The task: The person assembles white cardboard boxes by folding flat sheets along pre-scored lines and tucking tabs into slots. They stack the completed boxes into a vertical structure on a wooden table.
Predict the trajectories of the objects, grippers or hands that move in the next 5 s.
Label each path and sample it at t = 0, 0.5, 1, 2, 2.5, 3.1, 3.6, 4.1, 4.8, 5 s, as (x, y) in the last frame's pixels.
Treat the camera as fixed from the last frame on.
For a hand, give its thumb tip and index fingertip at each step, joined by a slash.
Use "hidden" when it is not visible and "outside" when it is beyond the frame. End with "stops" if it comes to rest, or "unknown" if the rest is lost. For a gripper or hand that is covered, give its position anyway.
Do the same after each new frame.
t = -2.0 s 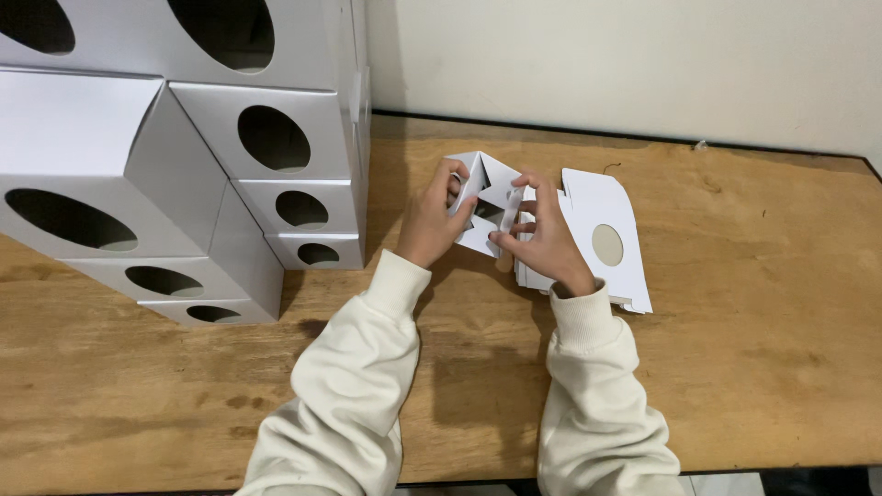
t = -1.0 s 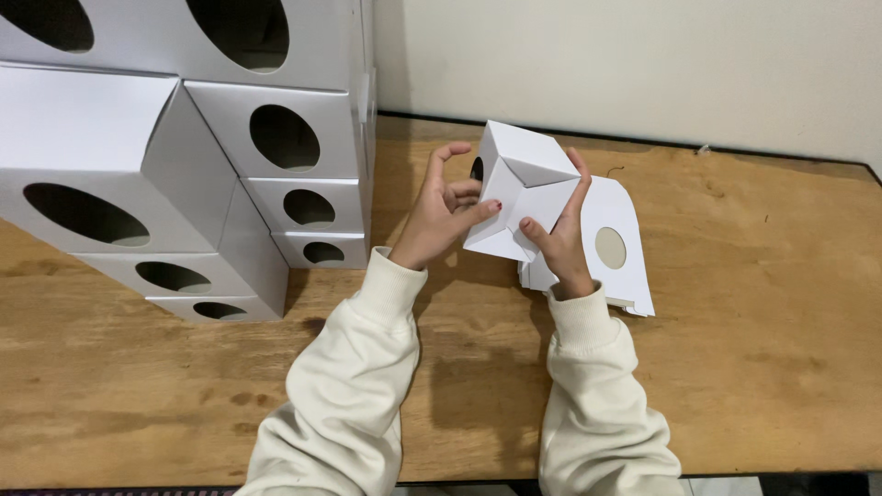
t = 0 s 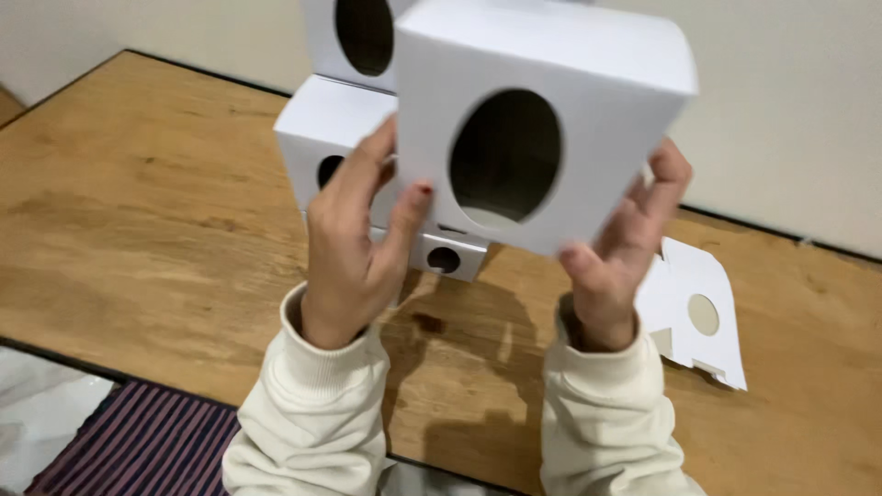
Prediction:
white cardboard box with oval window: (531, 131) (331, 71) (340, 50) hidden hidden (282, 75) stops
white cardboard box with oval window: (686, 310) (686, 310) (686, 310) (610, 255) (620, 265) (652, 201) (657, 270) (630, 285) (614, 240) (620, 242)
left hand: (420, 185)/(405, 117) (231, 118)/(206, 62) (236, 122)/(247, 78) (568, 247)/(558, 239) (573, 252)/(562, 246) (597, 244)/(600, 184) (563, 309)/(606, 196) (588, 290)/(611, 219) (555, 243)/(568, 254) (591, 291)/(589, 185)
right hand: (569, 243)/(649, 145) (343, 150)/(381, 79) (365, 157)/(395, 100) (626, 255)/(632, 251) (620, 258)/(630, 257) (622, 230)/(669, 217) (605, 343)/(608, 240) (628, 283)/(612, 257) (692, 240)/(669, 251) (692, 235)/(656, 212)

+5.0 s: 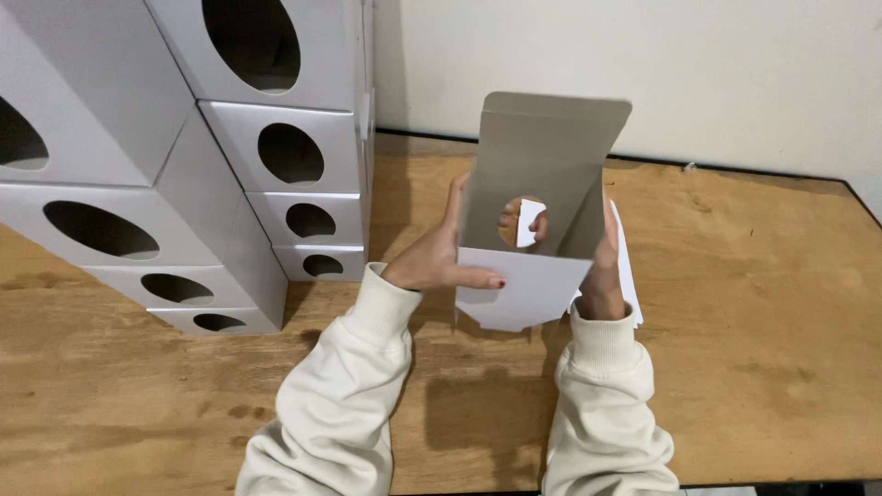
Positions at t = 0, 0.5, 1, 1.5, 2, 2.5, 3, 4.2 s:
white cardboard box with oval window: (531, 227) (500, 239) (483, 242) (480, 236) (500, 223) (482, 206) (486, 261) (496, 320)
left hand: (507, 289)/(488, 170) (481, 237)/(484, 181) (459, 218)/(460, 203) (441, 203)/(435, 222) (466, 234)/(442, 255) (444, 216)/(435, 238) (468, 202)/(467, 189) (510, 230)/(506, 246)
right hand: (598, 212)/(563, 188) (535, 239)/(520, 213) (510, 223)/(521, 218) (518, 220)/(530, 249) (549, 209)/(548, 242) (526, 231)/(530, 215) (542, 264)/(548, 239) (522, 242)/(532, 240)

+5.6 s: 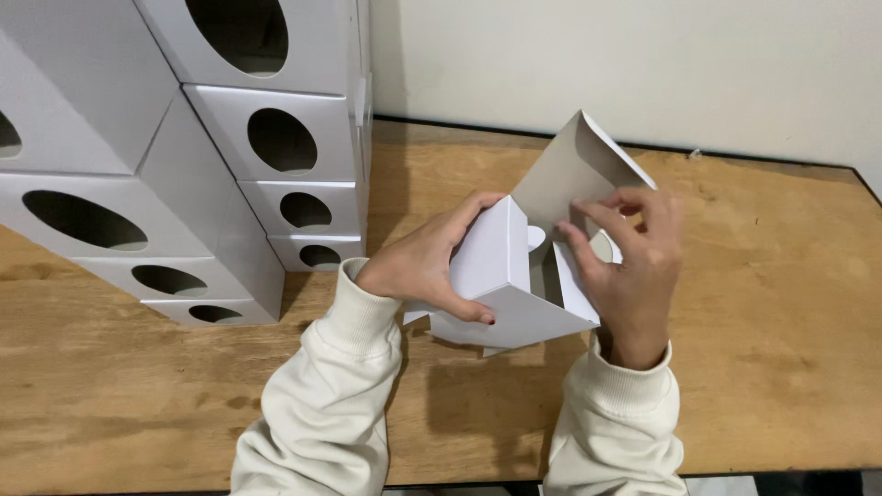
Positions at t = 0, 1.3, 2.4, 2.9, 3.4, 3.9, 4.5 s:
white cardboard box with oval window: (531, 262) (483, 307) (523, 269) (518, 329) (516, 297) (518, 350) (589, 205)
left hand: (494, 322)/(509, 208) (474, 261)/(468, 257) (451, 183)/(504, 205) (494, 332)/(496, 268) (512, 285)/(513, 274) (503, 292)/(517, 297) (568, 321)/(525, 166)
right hand: (561, 215)/(579, 208) (533, 268)/(521, 266) (549, 249)/(623, 187) (617, 327)/(583, 291) (533, 283)/(529, 274) (579, 320)/(570, 302) (649, 243)/(673, 203)

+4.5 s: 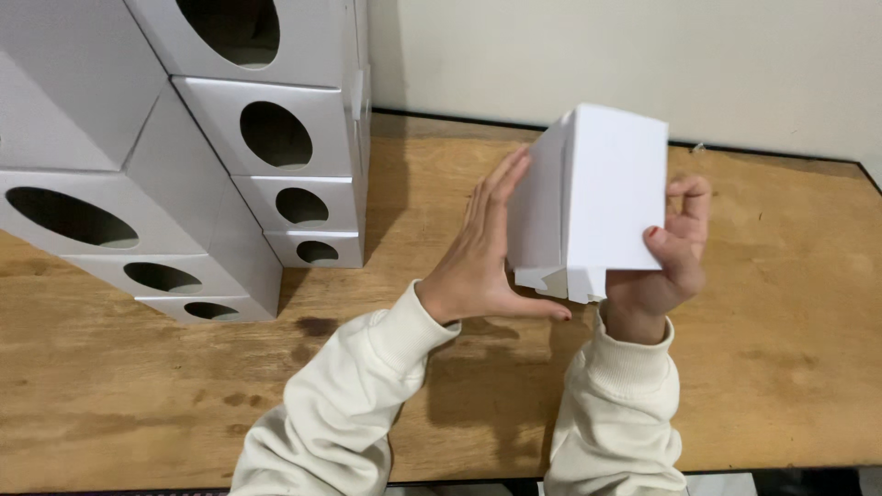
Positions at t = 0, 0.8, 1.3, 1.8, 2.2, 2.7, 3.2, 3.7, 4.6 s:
white cardboard box with oval window: (590, 200) (546, 250) (543, 255) (530, 244) (515, 216) (506, 167) (478, 223) (484, 244) (482, 237)
left hand: (568, 318)/(525, 160) (530, 319)/(549, 183) (531, 329)/(549, 183) (519, 313)/(538, 176) (514, 274)/(563, 194) (490, 246)/(441, 139) (460, 193)/(427, 154) (452, 224)/(460, 205) (464, 228)/(443, 234)
right hand: (651, 238)/(676, 197) (582, 233)/(599, 183) (578, 244)/(585, 205) (563, 217)/(586, 159) (552, 220)/(592, 145) (544, 230)/(573, 181) (544, 204)/(533, 191) (515, 241)/(524, 236) (509, 227)/(523, 238)

